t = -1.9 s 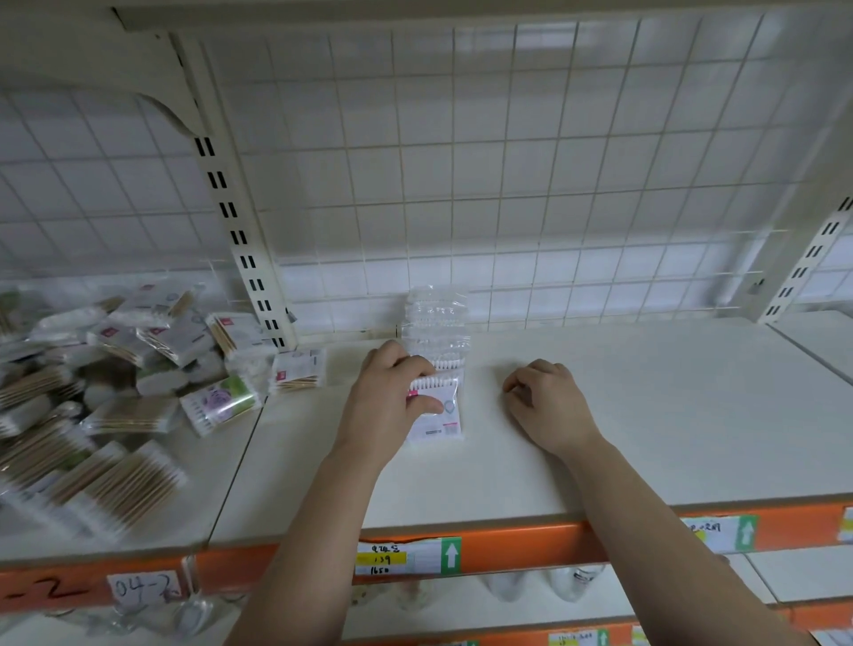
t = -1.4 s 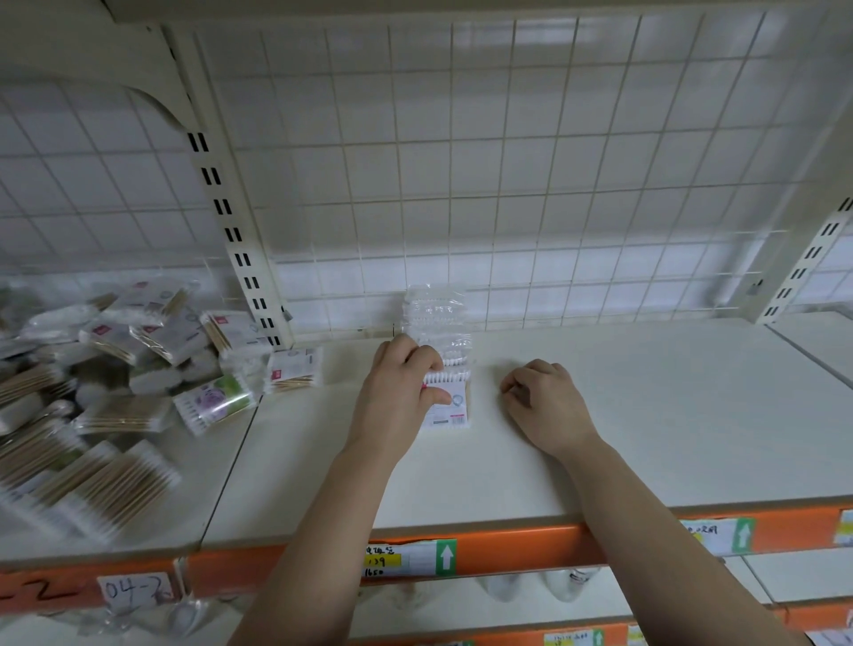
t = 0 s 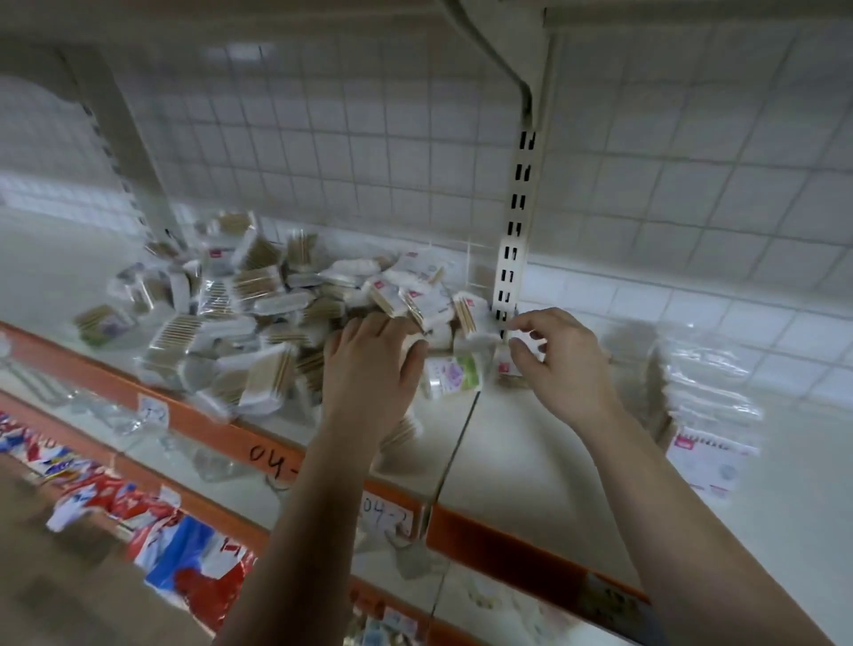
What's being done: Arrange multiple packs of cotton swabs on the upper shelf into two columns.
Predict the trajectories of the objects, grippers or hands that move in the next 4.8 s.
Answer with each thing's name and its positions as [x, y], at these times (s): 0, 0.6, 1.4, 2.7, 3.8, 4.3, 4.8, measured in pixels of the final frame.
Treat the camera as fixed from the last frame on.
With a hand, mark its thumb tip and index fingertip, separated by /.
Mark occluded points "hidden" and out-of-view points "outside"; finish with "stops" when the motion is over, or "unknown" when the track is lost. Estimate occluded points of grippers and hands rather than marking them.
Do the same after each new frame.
white cotton swab pack with pink logo: hidden hidden hidden [394, 330] [717, 506] [713, 492] [718, 482]
white cotton swab pack with pink logo: [229, 328] [229, 328] [229, 328] [252, 337] [622, 459] [625, 477] [651, 501]
left hand: [416, 341]/[410, 329] [312, 349]/[310, 345] [275, 350]/[277, 345] [273, 354]/[272, 331] [630, 430]/[623, 406] [629, 460]/[618, 433] [667, 481]/[639, 452]
right hand: [517, 342]/[507, 325] [371, 365]/[371, 349] [366, 336]/[357, 334] [386, 330]/[394, 306] [719, 480]/[713, 457] [704, 479]/[704, 445] [743, 450]/[743, 435]

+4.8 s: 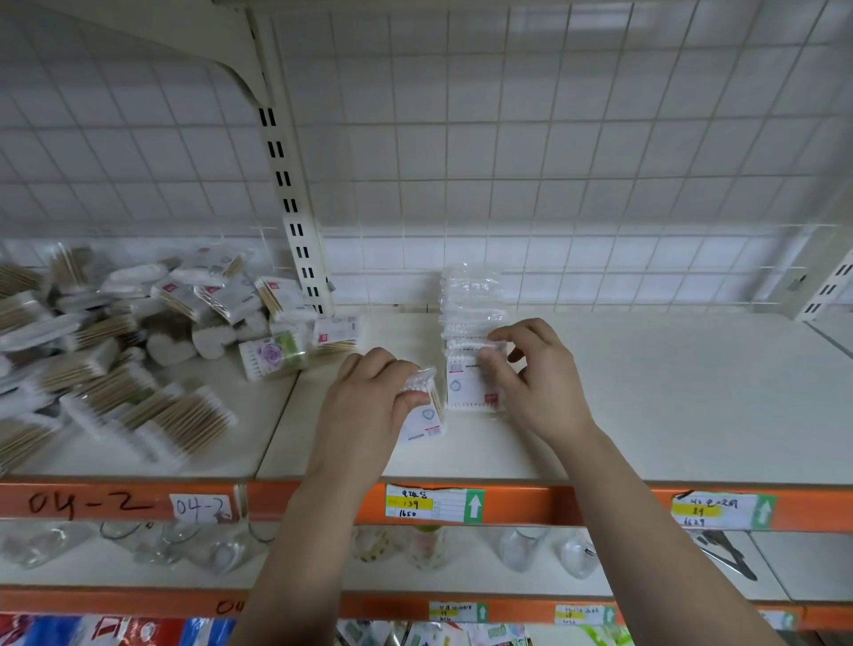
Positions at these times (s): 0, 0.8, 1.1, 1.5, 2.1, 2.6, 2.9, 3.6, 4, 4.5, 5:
white cotton swab pack with pink logo: [473, 380] [484, 355] [484, 355] hidden hidden hidden hidden hidden hidden hidden hidden
white cotton swab pack with pink logo: [418, 409] [482, 413] [481, 397] [486, 400] [481, 394] stops
white cotton swab pack with pink logo: hidden hidden hidden hidden [84, 368] [84, 368] [84, 368] [76, 367] [71, 344] [147, 312] [176, 327]
white cotton swab pack with pink logo: [43, 330] [43, 330] [43, 330] [43, 330] [43, 330] [43, 330] [43, 330] [43, 330] [43, 330] [43, 330] [66, 332]
left hand: [424, 389]/[414, 374] [483, 413]/[478, 377] [480, 397]/[473, 369] [486, 384]/[473, 354] [215, 362]/[219, 357] outside/[6, 384] outside outside outside [36, 361]/[33, 349] [65, 342]/[61, 318]
right hand: [486, 350]/[488, 338] [556, 373]/[542, 357] [557, 370]/[543, 354] [556, 344]/[544, 331] [330, 323]/[321, 307] [102, 354]/[103, 339] [38, 373]/[45, 359] [40, 388]/[43, 362] [57, 339]/[50, 330] [115, 293]/[125, 290] [149, 303]/[155, 313]

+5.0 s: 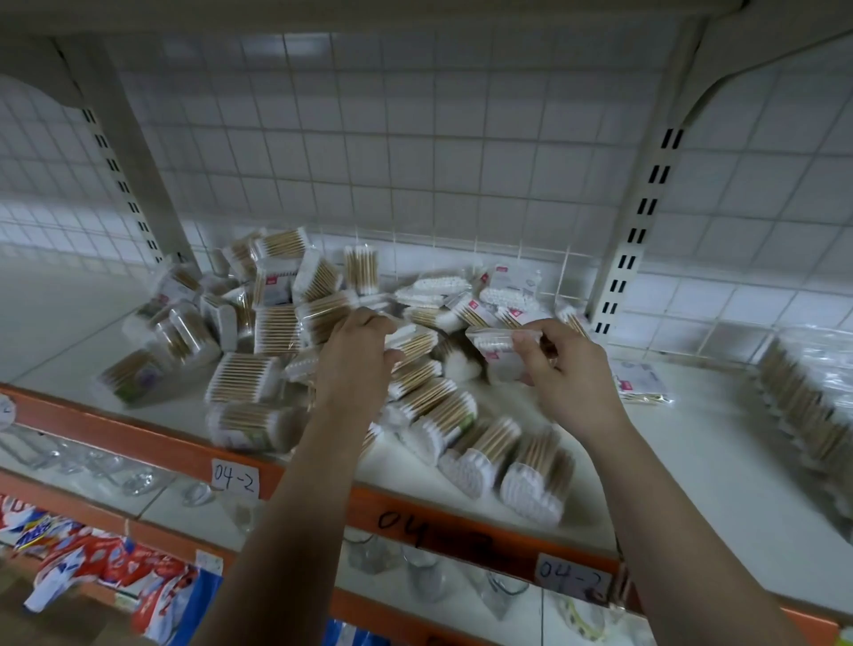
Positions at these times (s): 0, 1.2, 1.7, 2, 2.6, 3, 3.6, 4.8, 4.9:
white cotton swab pack with pink logo: [504, 352] [742, 373] outside outside outside outside outside hidden hidden
white cotton swab pack with pink logo: [397, 338] [641, 353] outside outside outside outside outside outside outside
left hand: [394, 348]/[390, 323] [623, 326]/[612, 317] outside outside outside outside outside outside outside
right hand: [519, 329]/[512, 338] [756, 362]/[778, 351] outside outside outside outside outside outside outside

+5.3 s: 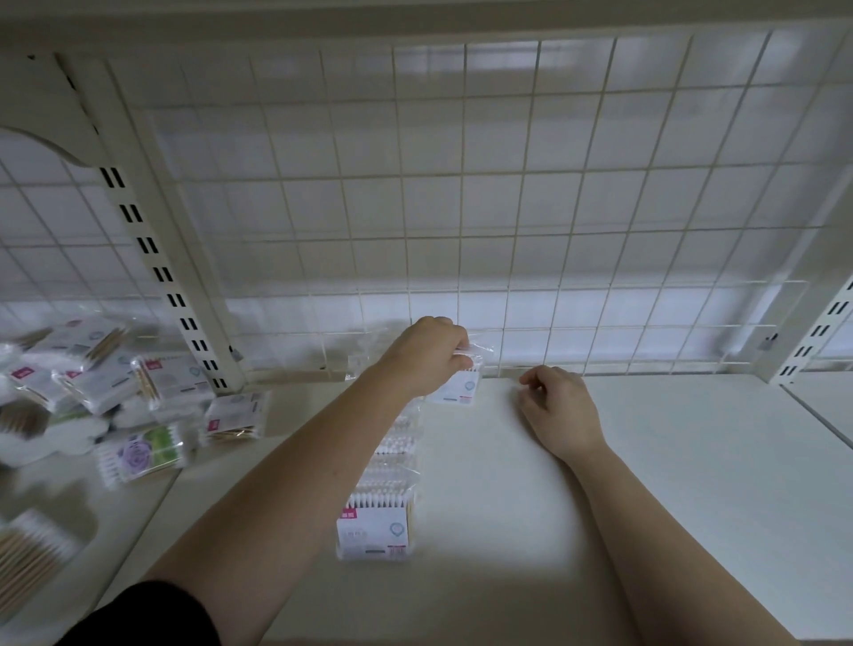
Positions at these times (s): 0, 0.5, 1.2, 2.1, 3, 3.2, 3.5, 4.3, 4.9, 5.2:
white cotton swab pack with pink logo: [77, 344] [77, 344] [77, 344] [77, 344] [78, 353] [49, 345] [19, 352] [73, 392] [127, 414] [290, 373]
white cotton swab pack with pink logo: outside outside outside outside outside outside outside [8, 372] [52, 374] [178, 369]
left hand: [471, 357]/[463, 345] [453, 352]/[454, 339] [401, 327]/[388, 327] outside outside outside outside outside [2, 361]/[32, 330] [136, 342]/[162, 324]
right hand: [528, 393]/[524, 387] [530, 394]/[523, 386] [495, 345]/[487, 334] [62, 384]/[57, 369] [48, 366]/[61, 336] [7, 342]/[34, 326] outside/[10, 310] [52, 390]/[61, 367] [103, 409]/[117, 399] [271, 364]/[292, 311]

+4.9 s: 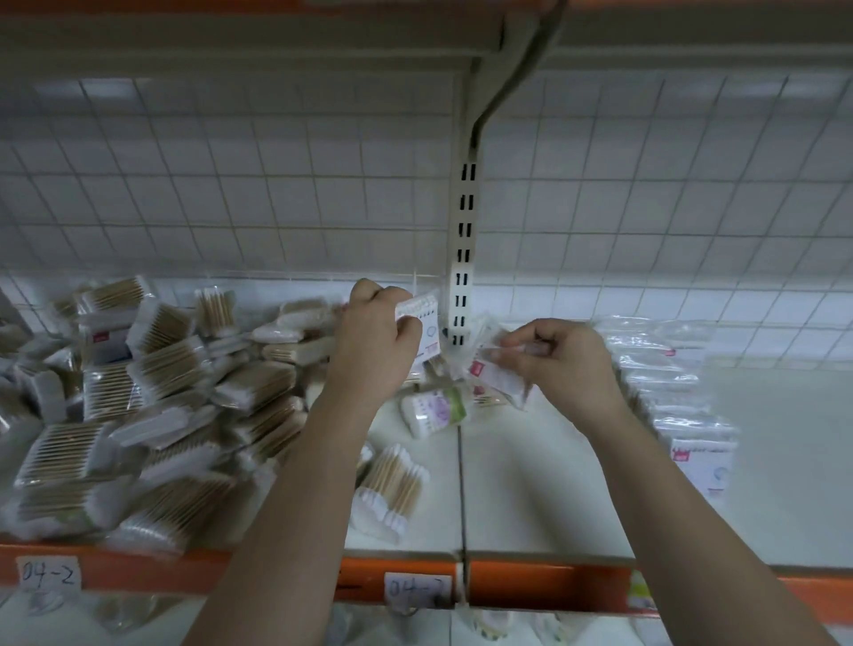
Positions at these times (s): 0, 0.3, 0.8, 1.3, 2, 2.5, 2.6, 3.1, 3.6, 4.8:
white cotton swab pack with pink logo: [497, 362] [636, 335] [766, 356] [694, 376] [692, 371] hidden hidden hidden hidden hidden
white cotton swab pack with pink logo: [417, 329] [537, 328] [678, 310] [669, 307] [736, 320] [719, 394] [714, 395] [709, 391] [709, 387] hidden
left hand: [403, 314]/[407, 292] [534, 301]/[520, 291] [681, 289]/[663, 273] [670, 286]/[655, 273] [731, 294]/[727, 283] [725, 368]/[721, 361] [720, 373]/[718, 363] [711, 382]/[708, 353] [710, 353]/[704, 336] [340, 375]/[343, 370]
right hand: [488, 356]/[500, 349] [630, 325]/[647, 283] [764, 346]/[773, 330] [704, 380]/[704, 360] [728, 344]/[721, 340] [753, 387]/[743, 388] [752, 389]/[742, 388] [744, 393]/[738, 391] [750, 389]/[739, 382] [417, 355]/[401, 348]

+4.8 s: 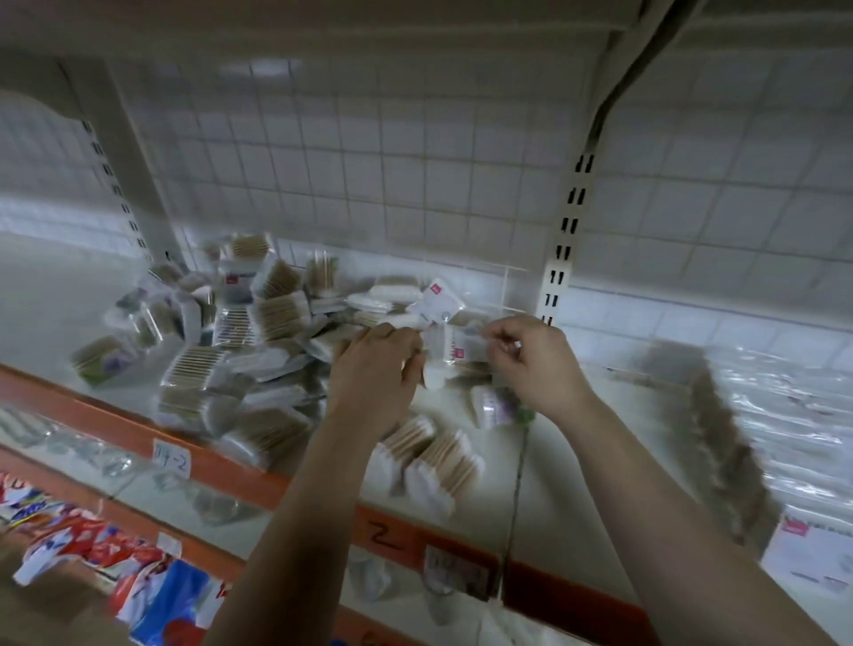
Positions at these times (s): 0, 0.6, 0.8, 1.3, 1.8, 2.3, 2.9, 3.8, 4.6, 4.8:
white cotton swab pack with pink logo: [464, 345] [464, 345] [436, 341] [452, 342] [567, 351] [599, 378] [660, 351] outside outside outside
white cotton swab pack with pink logo: [512, 345] [512, 345] [512, 345] [512, 345] [512, 345] [517, 357] [561, 331] [844, 378] outside outside
left hand: [415, 349]/[419, 345] [379, 344]/[385, 341] [378, 344]/[383, 339] [392, 332]/[396, 325] [481, 321]/[487, 312] [523, 326]/[510, 318] [550, 319]/[569, 301] outside outside outside
right hand: [493, 346]/[478, 336] [442, 344]/[447, 343] [438, 348]/[445, 313] [438, 328]/[455, 305] [561, 339]/[570, 310] [591, 363]/[603, 355] [658, 335]/[660, 331] outside outside outside

